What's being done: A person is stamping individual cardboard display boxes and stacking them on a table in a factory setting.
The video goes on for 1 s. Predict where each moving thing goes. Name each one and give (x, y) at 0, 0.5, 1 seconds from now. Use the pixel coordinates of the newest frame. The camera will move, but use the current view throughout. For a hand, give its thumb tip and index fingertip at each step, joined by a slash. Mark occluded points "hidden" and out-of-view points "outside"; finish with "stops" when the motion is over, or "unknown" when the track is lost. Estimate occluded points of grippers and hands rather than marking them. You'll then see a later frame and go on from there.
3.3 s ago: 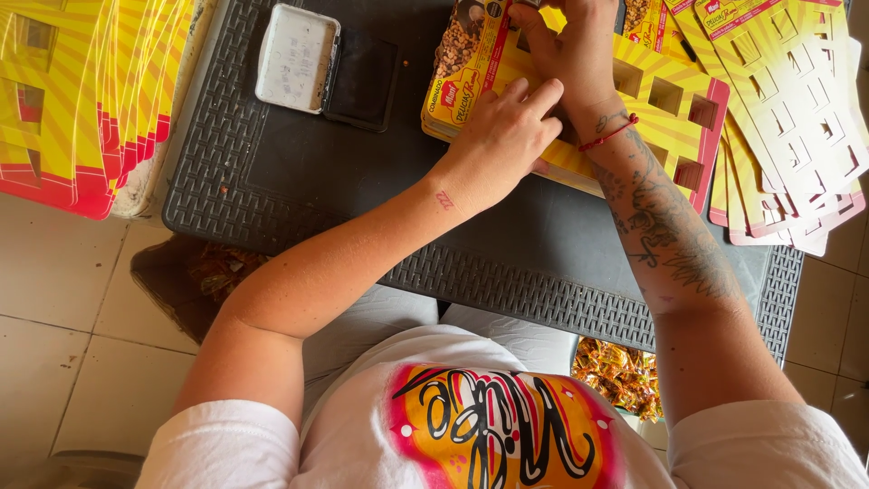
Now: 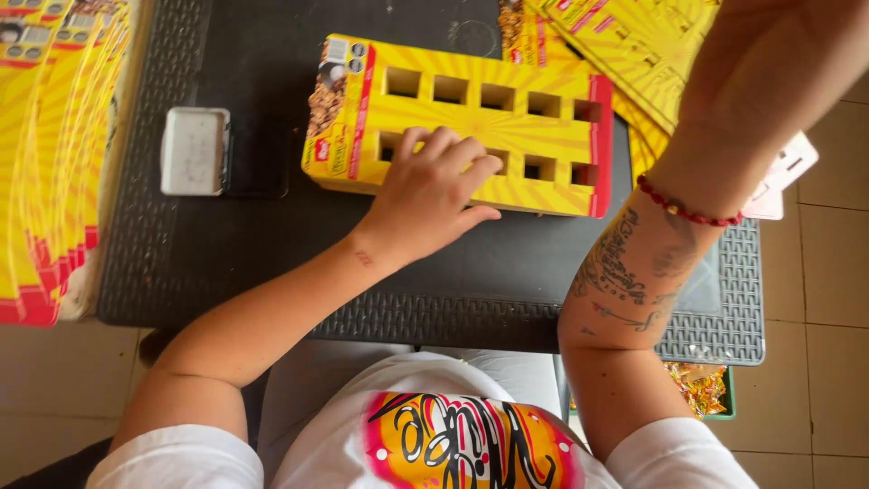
red-handled hand stamp: hidden (305, 83) (251, 143)
left hand: (493, 213)/(493, 166) (466, 205)/(438, 178) (450, 163)/(441, 177)

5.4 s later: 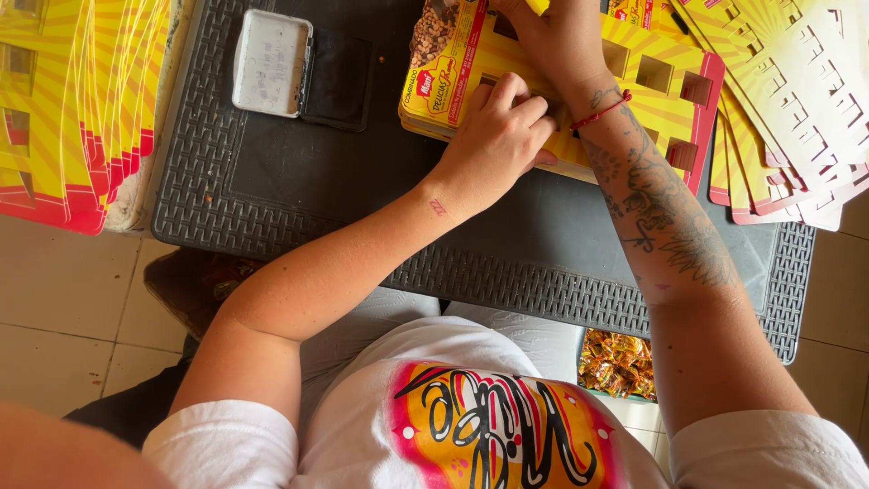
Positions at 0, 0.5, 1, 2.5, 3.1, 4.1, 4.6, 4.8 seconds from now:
yellow die-cut display card: (563, 88) (563, 88) (563, 88) (563, 88) (563, 88) (643, 44) (772, 52) (764, 44)
left hand: (542, 135)/(530, 136) (531, 133)/(533, 135) (532, 135)/(531, 138) (537, 145)/(530, 135) (539, 149)/(546, 125) (601, 126)/(612, 82) (726, 76)/(731, 64) (739, 123)/(741, 86)

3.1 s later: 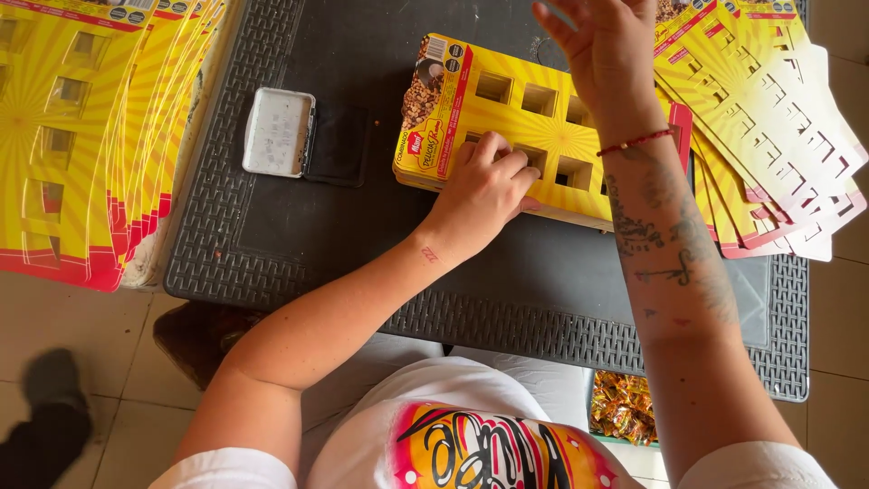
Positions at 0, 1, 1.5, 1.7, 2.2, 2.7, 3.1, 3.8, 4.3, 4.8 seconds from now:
red-handled hand stamp: hidden hidden hidden hidden (411, 50) (320, 124) (313, 123) outside outside (488, 22)
yellow die-cut display card: (543, 136) (607, 101) (736, 100) (724, 94) stops
left hand: (526, 196)/(529, 174) (580, 173)/(584, 135) (698, 122)/(701, 112) (713, 164)/(710, 131) (529, 202)/(508, 181) (530, 199)/(520, 166) (526, 198)/(519, 164) (530, 203)/(515, 172) (514, 171)/(516, 166) (513, 173)/(515, 167)

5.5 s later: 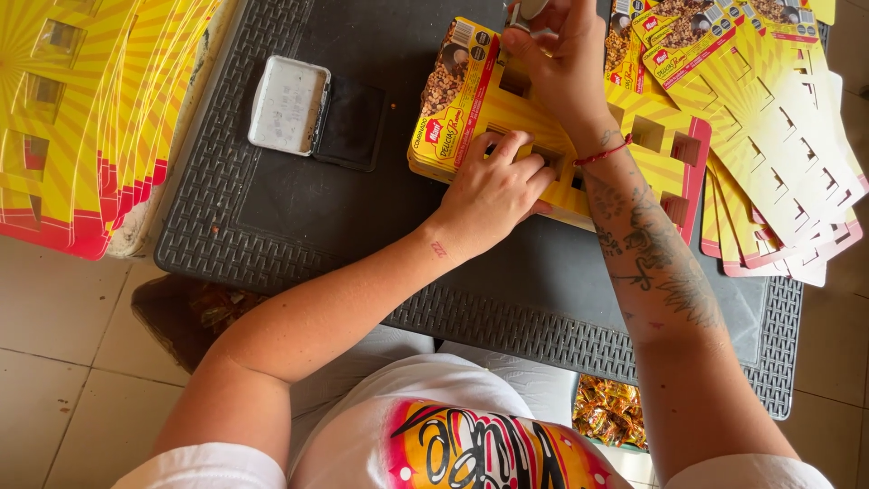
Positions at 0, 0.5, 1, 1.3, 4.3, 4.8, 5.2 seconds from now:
red-handled hand stamp: (528, 11) (523, 19) (519, 30) (514, 31) hidden hidden hidden
yellow die-cut display card: (562, 133) (562, 133) (562, 133) (562, 133) (573, 144) (768, 113) (747, 126)
left hand: (547, 198)/(539, 178) (552, 209)/(538, 179) (550, 205)/(536, 178) (550, 200)/(537, 175) (543, 203)/(567, 164) (713, 106)/(734, 116) (705, 198)/(708, 179)
right hand: (506, 31)/(535, 9) (499, 45)/(528, 4) (496, 48)/(520, 25) (495, 43)/(518, 49) unknown

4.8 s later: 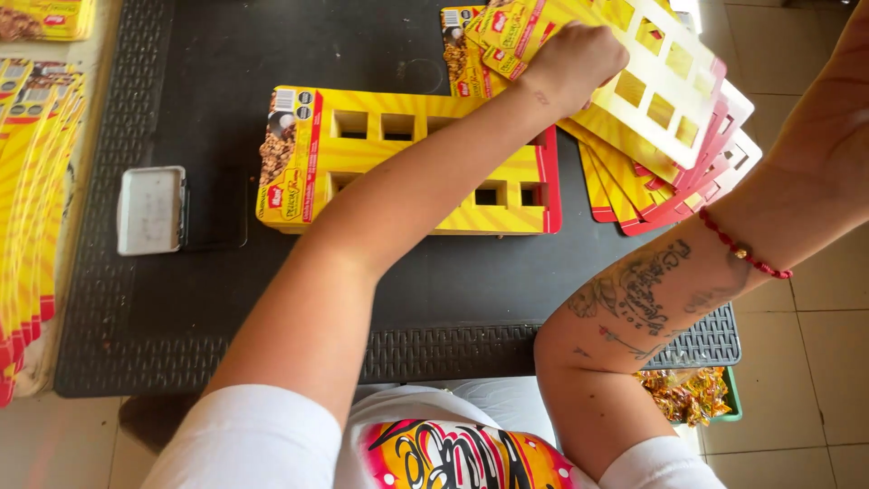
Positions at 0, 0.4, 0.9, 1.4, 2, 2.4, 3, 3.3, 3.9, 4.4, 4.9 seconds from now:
red-handled hand stamp: hidden hidden (186, 177) (187, 194) (252, 62) (341, 53) (335, 75) (329, 77) (331, 75) (329, 88) (317, 82)
yellow die-cut display card: (618, 68) (598, 86) stops
left hand: (572, 77)/(592, 80) (559, 170)/(548, 154) (431, 230)/(422, 188) (437, 215)/(421, 187) (428, 223)/(409, 199) (423, 217)/(412, 195) (414, 218)/(409, 199) stops

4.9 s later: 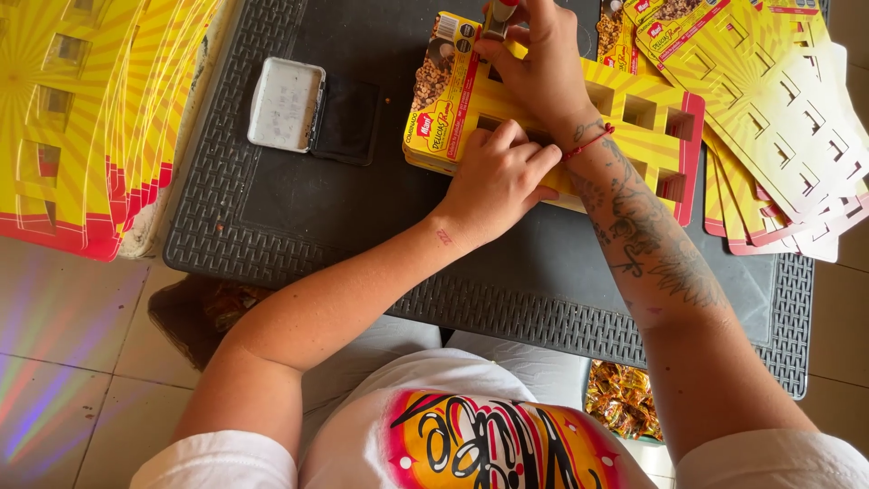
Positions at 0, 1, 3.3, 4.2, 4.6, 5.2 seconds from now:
red-handled hand stamp: (498, 16) (498, 17) hidden (349, 109) (360, 111) outside
left hand: (543, 185)/(547, 161) (541, 182)/(546, 161) (555, 192)/(556, 158) (557, 194)/(561, 154) (539, 187)/(542, 165) (546, 196)/(564, 146)

